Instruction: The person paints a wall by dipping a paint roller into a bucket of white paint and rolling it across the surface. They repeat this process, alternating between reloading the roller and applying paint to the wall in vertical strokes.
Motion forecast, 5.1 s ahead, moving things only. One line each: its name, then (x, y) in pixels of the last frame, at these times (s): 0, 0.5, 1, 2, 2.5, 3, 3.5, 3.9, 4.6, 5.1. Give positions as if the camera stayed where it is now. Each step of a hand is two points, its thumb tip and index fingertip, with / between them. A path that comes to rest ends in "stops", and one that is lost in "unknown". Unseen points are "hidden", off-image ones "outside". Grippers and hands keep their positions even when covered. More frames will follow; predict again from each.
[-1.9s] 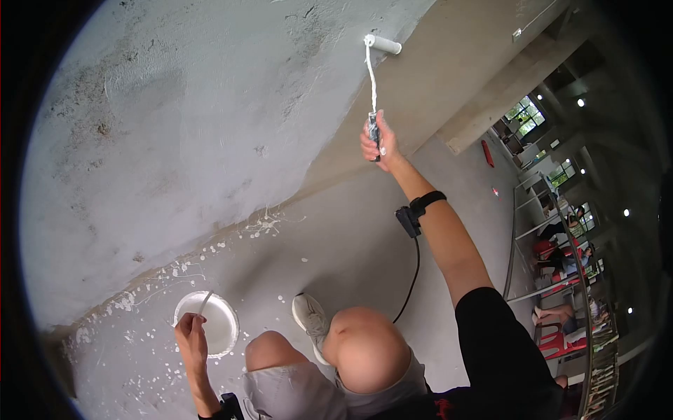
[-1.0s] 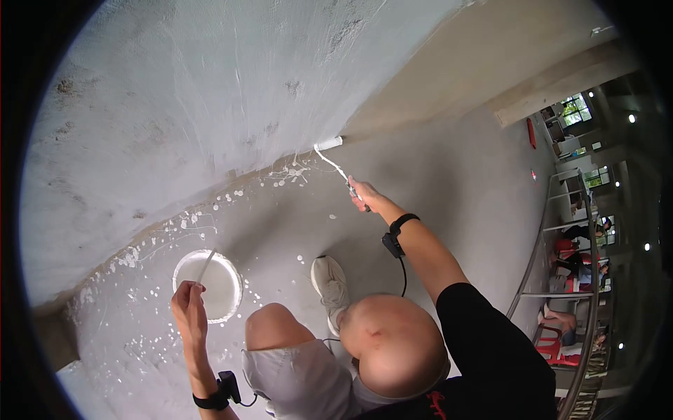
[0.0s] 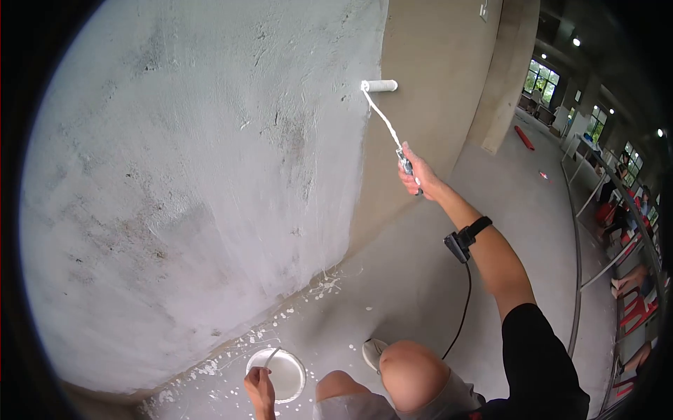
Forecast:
small paint roller: (386, 122) (386, 137) (372, 228) (373, 225) (376, 146) (373, 187) (463, 196) (623, 180) (623, 153) (629, 96)
white paint bucket: (276, 376) (269, 384) (274, 379) (284, 365) (281, 367) (269, 370) outside hidden hidden hidden
left hand: (263, 371)/(268, 374) (257, 380)/(261, 382) (263, 378)/(268, 382) (274, 366)/(277, 371) (270, 364)/(274, 368) (256, 377)/(258, 386) outside unknown
right hand: (406, 143)/(406, 171) (409, 156)/(412, 184) (389, 237)/(399, 255) (393, 230)/(403, 246) (400, 164)/(405, 191) (396, 202)/(396, 225) (499, 204)/(512, 235) (644, 192)/(657, 221) (638, 162)/(644, 181) (642, 113)/(636, 118)

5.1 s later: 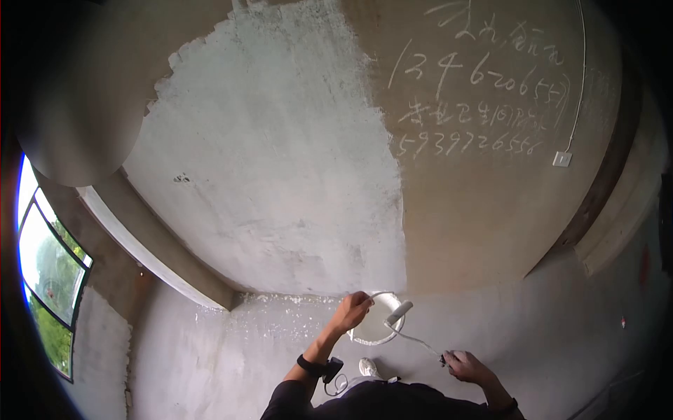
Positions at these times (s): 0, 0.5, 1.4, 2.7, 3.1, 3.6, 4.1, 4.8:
small paint roller: (416, 340) (394, 315) (395, 306) (410, 272) (414, 233) (414, 170) (386, 51) (356, 8)
white paint bucket: (374, 318) (373, 292) (379, 289) (365, 274) (356, 274) (326, 295) (298, 297) (304, 298)
left hand: (371, 301)/(369, 306) (383, 286)/(380, 292) (378, 282)/(374, 285) (354, 260)/(356, 266) (343, 263)/(346, 268) (323, 286)/(324, 292) (297, 286)/(300, 289) (297, 285)/(300, 289)
right hand: (444, 363)/(445, 360) (411, 329)/(422, 329) (412, 314)/(419, 307) (434, 286)/(441, 285) (428, 259)/(436, 263) (415, 206)/(419, 216) (392, 93)/(397, 105) (366, 37)/(375, 49)

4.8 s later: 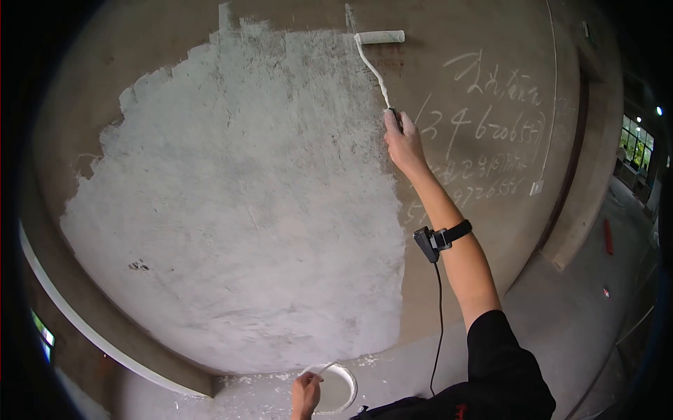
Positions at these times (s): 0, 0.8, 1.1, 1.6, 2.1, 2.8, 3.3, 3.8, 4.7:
small paint roller: (377, 76) (381, 159) (383, 190) (382, 174) (366, 84) (370, 97) (374, 116) (362, 65) (379, 205)
white paint bucket: (328, 388) (324, 382) (325, 387) (319, 383) (318, 383) (317, 378) (318, 381) (313, 382) (319, 381)
left hand: (318, 378)/(319, 381) (315, 373)/(317, 375) (316, 375)/(317, 377) (310, 374)/(311, 377) (309, 372)/(310, 375) (310, 367)/(311, 369) (309, 370)/(310, 373) (304, 373)/(305, 376) (311, 372)/(311, 375)
right hand: (387, 111)/(390, 124) (392, 195)/(386, 206) (393, 224)/(388, 232) (392, 207)/(387, 223) (375, 114)/(375, 139) (383, 126)/(382, 153) (385, 145)/(383, 172) (374, 92)/(374, 119) (387, 236)/(389, 256)

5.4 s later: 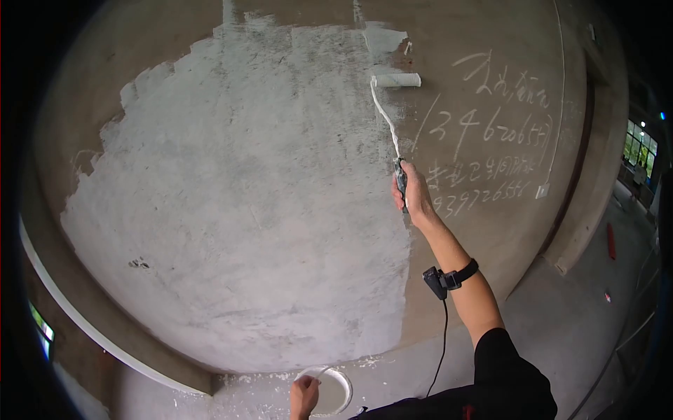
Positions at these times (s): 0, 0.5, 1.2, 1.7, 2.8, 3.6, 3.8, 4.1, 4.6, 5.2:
small paint roller: (390, 125) (376, 65) (381, 142) (399, 173) (392, 69) (399, 114) (396, 94) (397, 86) (411, 200) (408, 202)
white paint bucket: (324, 392) (319, 388) (320, 386) (319, 385) (322, 382) (325, 382) (324, 382) (322, 385) (330, 386) (347, 381)
left hand: (316, 381)/(316, 383) (312, 377)/(311, 379) (313, 374)/(313, 376) (311, 373)/(313, 376) (315, 370)/(316, 373) (317, 370)/(317, 373) (317, 371)/(316, 374) (315, 375)/(315, 377) (322, 375)/(322, 379) (338, 372)/(338, 375)
right hand: (405, 162)/(398, 186) (388, 105)/(382, 122) (392, 180)/(387, 200) (411, 206)/(404, 229) (395, 113)/(408, 114) (406, 163)/(412, 162) (408, 147)/(413, 145) (409, 139)/(415, 136) (420, 244)/(425, 241) (414, 237)/(417, 244)

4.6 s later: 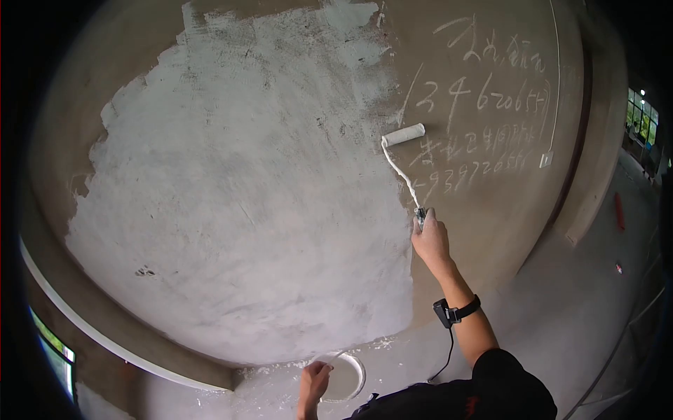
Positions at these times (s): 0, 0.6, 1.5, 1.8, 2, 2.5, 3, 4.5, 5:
small paint roller: (406, 178) (402, 181) (396, 206) (394, 192) (383, 157) (391, 219) (395, 224) (403, 284) (408, 330)
white paint bucket: (338, 376) (354, 371) (353, 365) (357, 361) stops
left hand: (329, 366)/(330, 370) (344, 362)/(345, 364) (345, 355)/(345, 357) stops
right hand: (419, 225)/(425, 221) (411, 218)/(416, 225) (403, 239)/(407, 244) (403, 226)/(410, 231) (394, 194)/(402, 200) (399, 249)/(406, 254) (399, 253)/(406, 258) (409, 305)/(414, 310) (425, 346)/(431, 351)

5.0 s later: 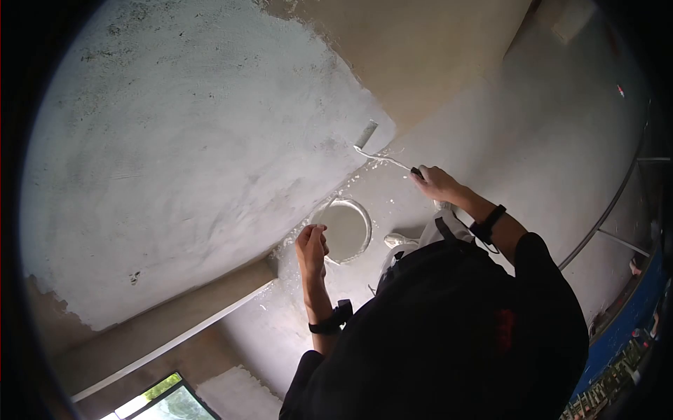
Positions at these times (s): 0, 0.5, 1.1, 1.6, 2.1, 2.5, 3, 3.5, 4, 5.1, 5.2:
small paint roller: (385, 160) (389, 239) (358, 245) (362, 239) (364, 236) (364, 233) (363, 235) (352, 233) (345, 243) (290, 258) (293, 250)
white paint bucket: (340, 230) (339, 230) (338, 227) (337, 227) (338, 227) (338, 226) (340, 226) (341, 221) (335, 222) (281, 238) (281, 236)
right hand: (413, 175)/(424, 178) (429, 251)/(443, 248) (386, 250)/(399, 247) (384, 248)/(389, 245) (383, 246)/(388, 243) (386, 244)/(388, 241) (386, 242)/(389, 243) (387, 245)/(395, 243) (369, 254)/(382, 248) (310, 273)/(328, 266) (316, 267)/(333, 261)

